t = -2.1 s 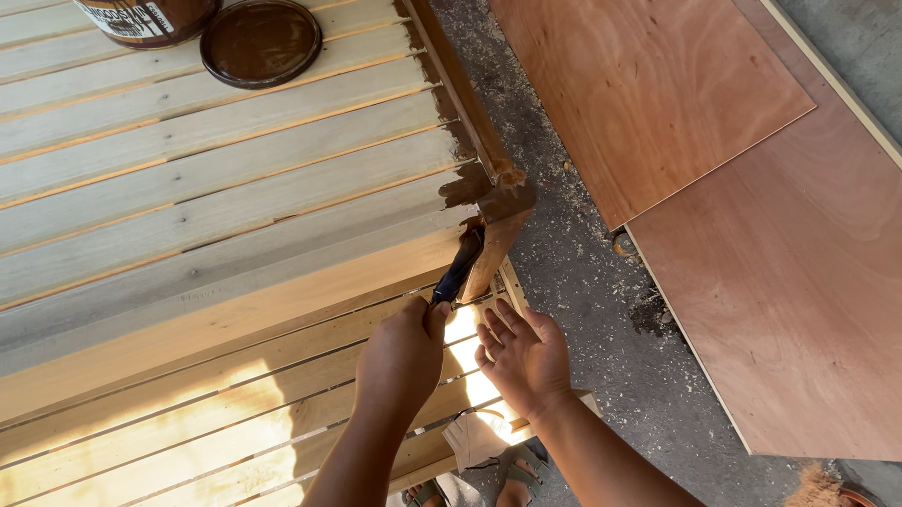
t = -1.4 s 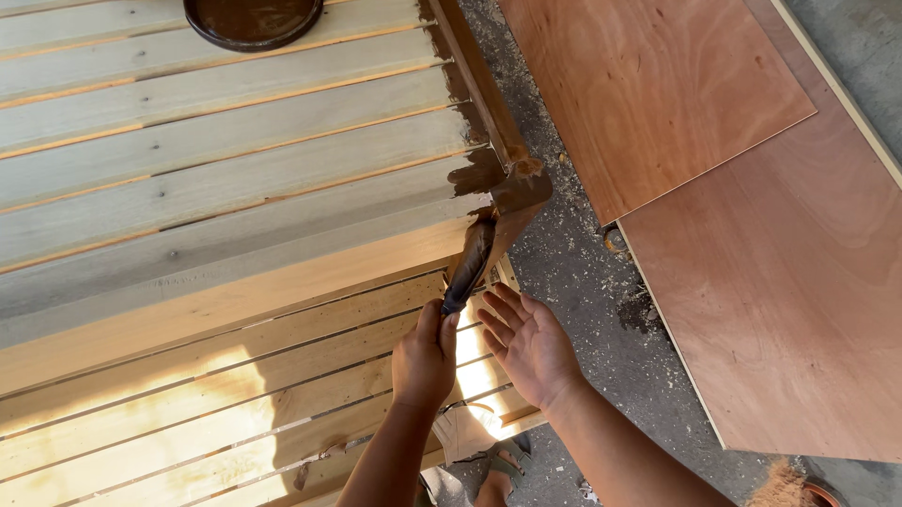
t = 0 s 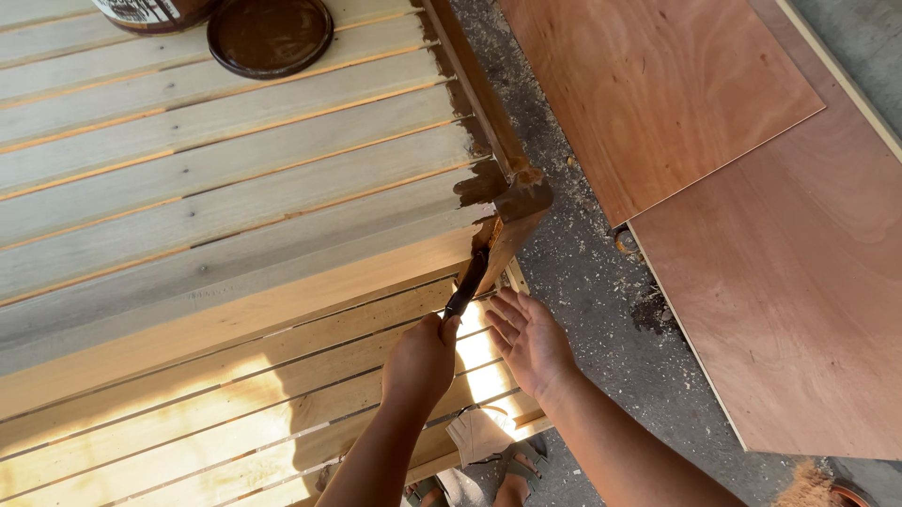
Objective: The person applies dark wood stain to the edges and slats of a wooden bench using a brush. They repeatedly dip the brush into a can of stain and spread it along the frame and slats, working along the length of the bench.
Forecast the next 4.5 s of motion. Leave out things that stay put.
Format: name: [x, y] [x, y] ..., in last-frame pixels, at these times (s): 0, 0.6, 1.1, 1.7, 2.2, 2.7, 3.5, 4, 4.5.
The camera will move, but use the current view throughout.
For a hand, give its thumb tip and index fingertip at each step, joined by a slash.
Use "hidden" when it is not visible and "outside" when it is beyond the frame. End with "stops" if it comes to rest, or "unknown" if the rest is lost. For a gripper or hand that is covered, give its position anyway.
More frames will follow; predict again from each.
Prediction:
paint brush with yellow and black handle: [462, 296] [441, 298] [371, 317] [362, 255] [411, 215] [410, 220] [367, 233] [289, 184] [441, 151]
small wood sliver: hidden hidden hidden hidden [526, 289] [538, 273] [509, 298] [511, 308] [593, 266]
left hand: [452, 315]/[443, 339] [420, 322]/[434, 347] [366, 353]/[356, 322] [364, 236]/[354, 247] [424, 196]/[414, 210] [415, 199]/[407, 212] [377, 216]/[367, 227] [279, 163]/[296, 180] [451, 125]/[441, 151]
right hand: [521, 295]/[499, 293] [453, 309]/[427, 292] [397, 304]/[363, 313] [504, 304]/[489, 307] [542, 281]/[540, 279] [554, 257]/[551, 254] [528, 282]/[527, 280] [532, 294]/[537, 290] [605, 250]/[618, 250]

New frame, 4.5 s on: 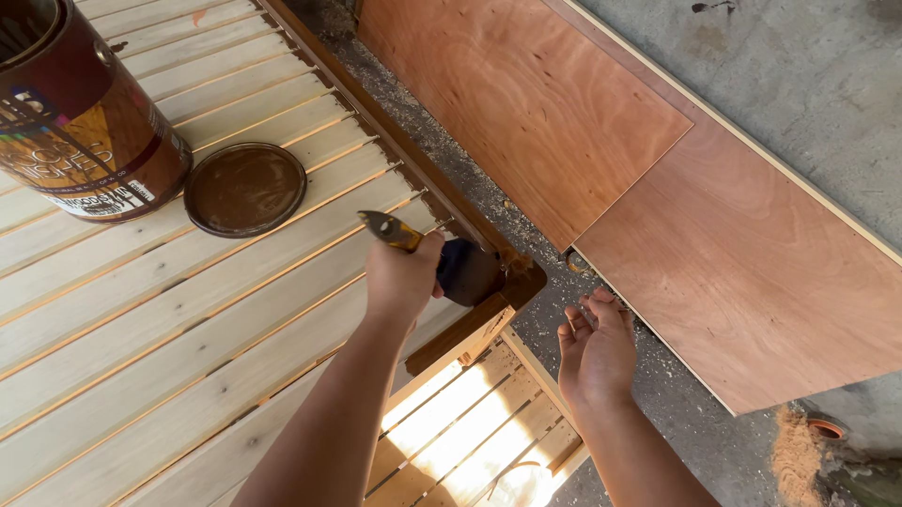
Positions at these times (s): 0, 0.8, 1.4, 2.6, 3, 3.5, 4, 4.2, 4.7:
paint brush with yellow and black handle: [434, 255] [442, 273] [374, 271] [495, 270] [543, 227] [383, 339] [26, 199] outside hidden
small wood sliver: [586, 315] [567, 316] [549, 361] hidden hidden hidden hidden hidden [417, 245]
left hand: [439, 232]/[433, 255] [451, 260]/[437, 273] [388, 251]/[383, 273] [499, 262]/[503, 267] [544, 234]/[550, 236] [393, 324]/[394, 325] [6, 185]/[36, 189] outside [120, 78]/[85, 78]
right hand: [592, 300]/[602, 297] [571, 301]/[585, 298] [557, 344]/[565, 340] [625, 324]/[647, 320] [614, 316]/[634, 311] [554, 303]/[574, 297] [452, 259]/[465, 251] [420, 249]/[436, 240] [403, 247]/[416, 235]

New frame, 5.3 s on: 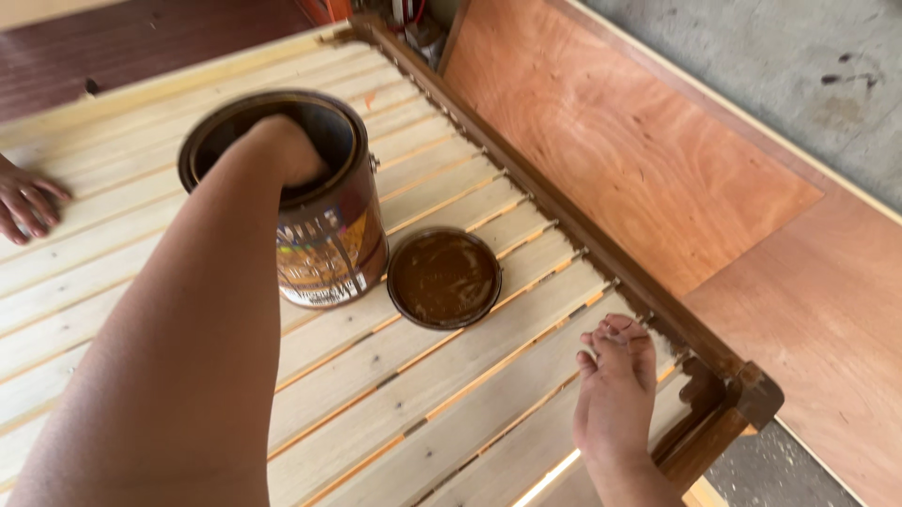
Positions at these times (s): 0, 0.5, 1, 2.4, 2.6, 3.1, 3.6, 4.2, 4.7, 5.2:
paint brush with yellow and black handle: hidden hidden [228, 131] [384, 304] [385, 313] [330, 377] [320, 369] [344, 375] [380, 331] [385, 313]
round stain can lid: [444, 277] [444, 277] [444, 277] [441, 283] [442, 285] [404, 382] stops
small wood sliver: [615, 338] [618, 339] [611, 339] hidden hidden hidden [513, 341] [568, 456] [597, 491] [598, 491]
left hand: [333, 170]/[309, 161] [323, 169]/[298, 164] [183, 74]/[177, 94] [369, 302]/[363, 311] [369, 311]/[363, 312] [318, 364]/[325, 373] [320, 370]/[321, 362] [340, 375]/[335, 372] [393, 333]/[386, 320] [394, 313]/[384, 306]
right hand: [603, 336]/[613, 326] [604, 341]/[616, 326] [596, 344]/[608, 328] [487, 223]/[493, 218] [463, 216]/[468, 218] [429, 287]/[452, 316] [497, 350]/[502, 325] [544, 456]/[548, 429] [573, 492]/[577, 462] [577, 494]/[579, 465]

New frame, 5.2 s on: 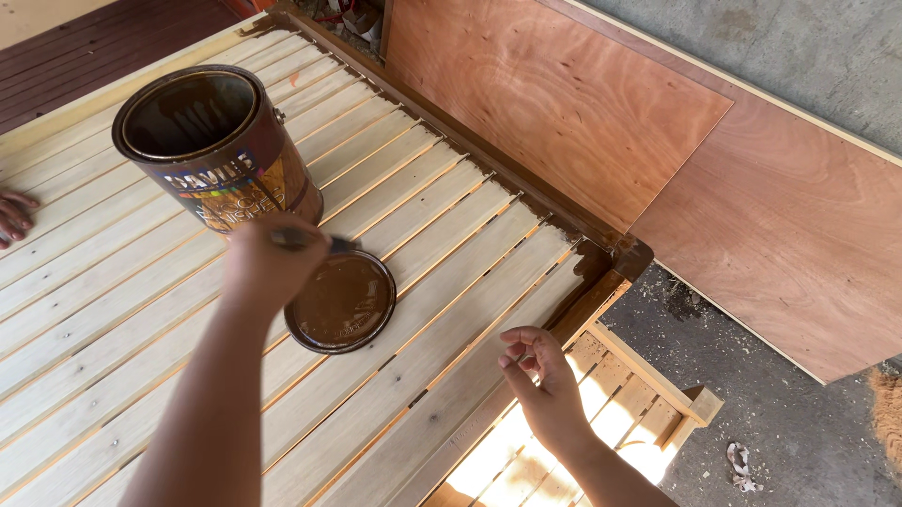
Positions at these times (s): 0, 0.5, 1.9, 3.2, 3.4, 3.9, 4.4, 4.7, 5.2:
paint brush with yellow and black handle: [318, 242] [326, 293] [442, 402] outside outside outside outside outside [467, 481]
small wood sliver: [519, 358] [525, 369] [650, 389] outside outside outside outside [487, 487] [579, 432]
left hand: [325, 240]/[317, 237] [341, 277]/[332, 289] [445, 382]/[437, 404] outside outside outside outside outside [483, 489]/[474, 469]
right hand: [502, 363]/[502, 341] [505, 372]/[507, 351] [633, 399]/[638, 378] outside outside outside outside [476, 505]/[470, 473] [565, 445]/[559, 419]

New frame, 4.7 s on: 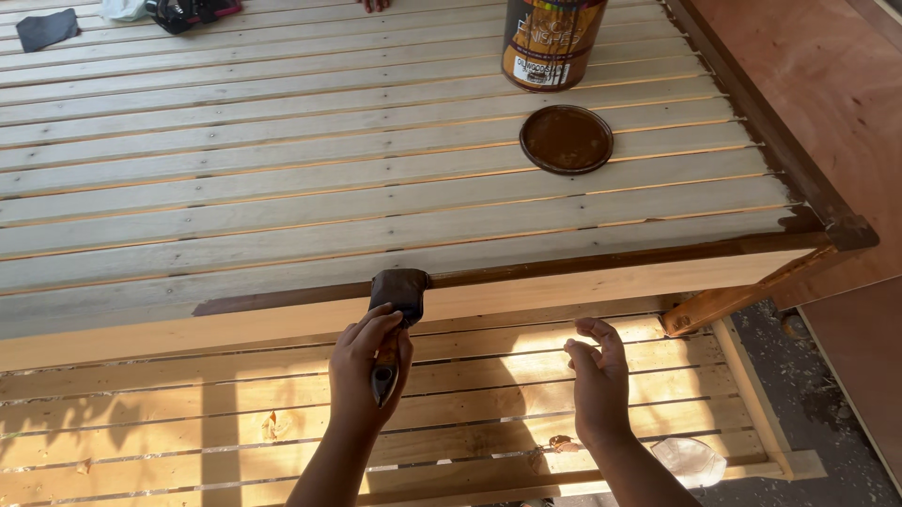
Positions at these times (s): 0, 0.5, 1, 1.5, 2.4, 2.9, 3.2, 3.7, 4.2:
paint brush with yellow and black handle: [392, 327] [598, 298] [778, 268] [628, 290] [62, 364] [54, 365] [216, 355] [201, 370] outside
small wood sliver: [586, 341] [685, 363] [760, 376] [676, 335] [391, 337] [337, 308] [327, 282] [292, 259] [219, 270]
left hand: [405, 334]/[398, 317] [604, 313]/[609, 293] [788, 279]/[790, 268] [634, 302]/[637, 288] [76, 366]/[67, 349] [83, 360]/[76, 348] [230, 374]/[210, 349] [217, 388]/[201, 359] outside
right hand: [571, 345]/[578, 325] [666, 362]/[672, 345] [738, 376]/[749, 358] [658, 337]/[663, 320] [379, 347]/[385, 324] [325, 318]/[330, 296] [317, 291]/[320, 269] [282, 268]/[283, 248] [210, 279]/[211, 259]

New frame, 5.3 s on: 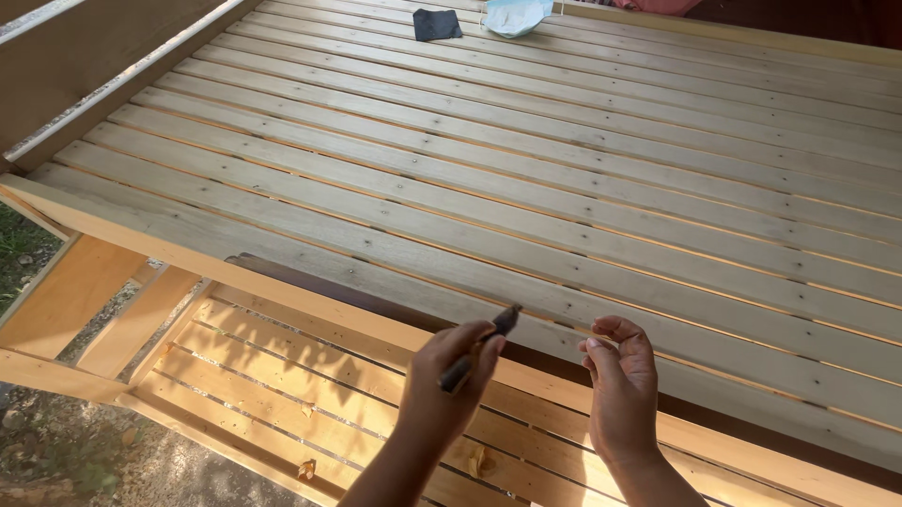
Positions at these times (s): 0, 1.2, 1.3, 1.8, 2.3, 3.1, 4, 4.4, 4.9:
paint brush with yellow and black handle: [482, 345] [347, 294] [276, 275] [122, 234] [172, 274] [242, 306] [234, 290] [267, 321] [86, 244]
small wood sliver: [605, 339] [542, 327] [501, 315] [412, 284] [408, 272] [405, 271] [398, 266] [381, 262] [279, 238]
left hand: [496, 345]/[488, 333] [357, 273]/[351, 291] [286, 256]/[280, 274] [132, 229]/[121, 225] [190, 279]/[182, 266] [250, 313]/[244, 296] [251, 290]/[245, 276] [277, 335]/[273, 307] [98, 247]/[89, 233]
right hand: [592, 345]/[601, 325] [533, 334]/[540, 315] [492, 323]/[502, 304] [406, 289]/[415, 272] [401, 278]/[409, 260] [398, 276]/[405, 258] [391, 271]/[398, 253] [374, 267]/[381, 249] [272, 242]/[281, 224]

